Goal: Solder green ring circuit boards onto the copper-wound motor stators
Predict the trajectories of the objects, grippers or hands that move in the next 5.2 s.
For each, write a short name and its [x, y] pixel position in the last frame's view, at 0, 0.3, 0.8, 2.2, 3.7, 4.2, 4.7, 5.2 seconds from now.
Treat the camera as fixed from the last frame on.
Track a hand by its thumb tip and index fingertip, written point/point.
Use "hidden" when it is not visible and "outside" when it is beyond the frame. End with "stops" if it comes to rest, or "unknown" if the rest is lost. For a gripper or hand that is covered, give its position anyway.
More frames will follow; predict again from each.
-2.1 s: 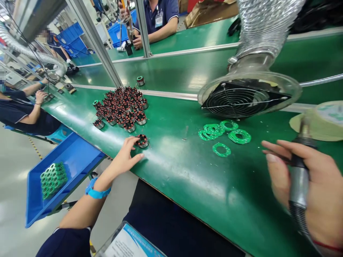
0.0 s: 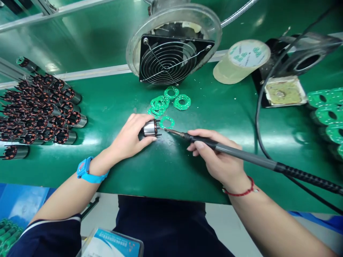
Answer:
soldering iron: [225, 148] [224, 152] [224, 159] [218, 154] [219, 156] [214, 155] [200, 145] [178, 158]
copper-wound stator: [151, 128] [152, 129] [152, 129] [151, 128] [151, 126] [149, 127] [154, 140] [154, 141]
green ring circuit board: [167, 123] [167, 123] [167, 123] [167, 123] [167, 123] [167, 123] [170, 126] [168, 145]
left hand: [156, 137]/[157, 120] [157, 138]/[158, 121] [157, 138]/[159, 121] [156, 137]/[157, 120] [157, 136]/[156, 119] [155, 135]/[155, 119] [156, 152]/[160, 128] [149, 141]/[157, 133]
right hand: [192, 141]/[187, 134] [191, 142]/[185, 135] [192, 145]/[187, 138] [187, 144]/[184, 134] [191, 144]/[186, 134] [188, 142]/[185, 127] [174, 129]/[181, 114] [158, 155]/[162, 136]

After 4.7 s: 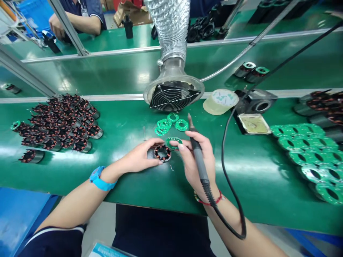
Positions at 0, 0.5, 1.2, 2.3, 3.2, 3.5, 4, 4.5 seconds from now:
soldering iron: [199, 157] [182, 170] [169, 154] [179, 162] [175, 158] [173, 164] [198, 164] [208, 162]
green ring circuit board: [174, 143] [171, 160] [164, 145] [161, 150] [162, 147] [163, 152] [161, 148] [162, 149]
left hand: [163, 164]/[166, 144] [158, 153]/[164, 147] [161, 152]/[164, 144] [165, 154]/[169, 146] [153, 149]/[153, 151] [160, 147]/[156, 149] [153, 143]/[153, 146] [154, 143]/[152, 145]
right hand: [179, 143]/[184, 133] [164, 166]/[167, 150] [164, 147]/[160, 135] [174, 154]/[170, 140] [161, 154]/[161, 139] [161, 158]/[156, 144] [177, 155]/[175, 141] [187, 156]/[181, 150]

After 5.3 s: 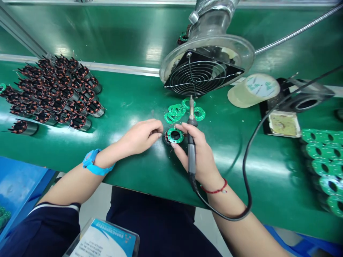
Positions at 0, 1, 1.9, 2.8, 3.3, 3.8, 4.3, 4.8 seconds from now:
soldering iron: [191, 151] [229, 166] [187, 155] [193, 164] [232, 167] [230, 169] [195, 151] [188, 157]
left hand: [158, 134]/[160, 138] [159, 133]/[159, 135] [160, 131]/[160, 133] [163, 133]/[162, 138] [160, 133]/[161, 137] [158, 133]/[159, 136] [159, 138]/[165, 128] [172, 146]/[176, 131]
right hand: [172, 144]/[180, 123] [200, 152]/[195, 142] [172, 145]/[172, 124] [175, 147]/[171, 132] [203, 155]/[194, 145] [197, 151]/[206, 134] [174, 141]/[183, 123] [177, 143]/[179, 130]

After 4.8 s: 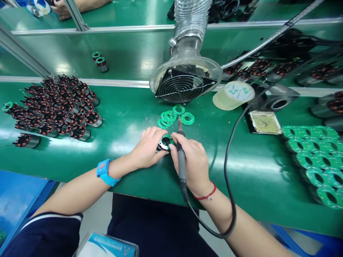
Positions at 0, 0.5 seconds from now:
right hand: [170, 146]/[170, 134] [163, 146]/[170, 128]

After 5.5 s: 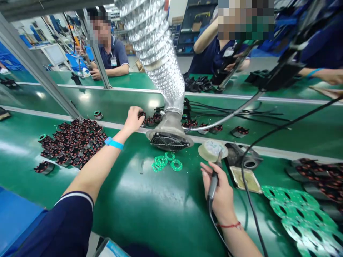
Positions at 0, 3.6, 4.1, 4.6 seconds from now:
copper-wound stator: hidden hidden [115, 128] [110, 137]
copper-wound stator: hidden [138, 118] [138, 118] [129, 116]

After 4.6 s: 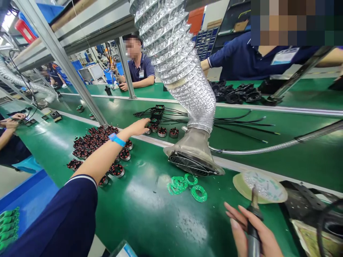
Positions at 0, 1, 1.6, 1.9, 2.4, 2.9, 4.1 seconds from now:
soldering iron: [256, 238] [253, 236] [265, 238] [258, 233] [256, 237] [236, 236] [195, 223]
copper-wound stator: [162, 132] [162, 132] [155, 128] hidden hidden hidden hidden
copper-wound stator: [174, 133] [174, 133] [174, 133] [174, 133] [159, 131] [156, 170] [152, 202]
left hand: [146, 130]/[149, 122] [158, 133]/[162, 122] [153, 134]/[154, 131] unknown

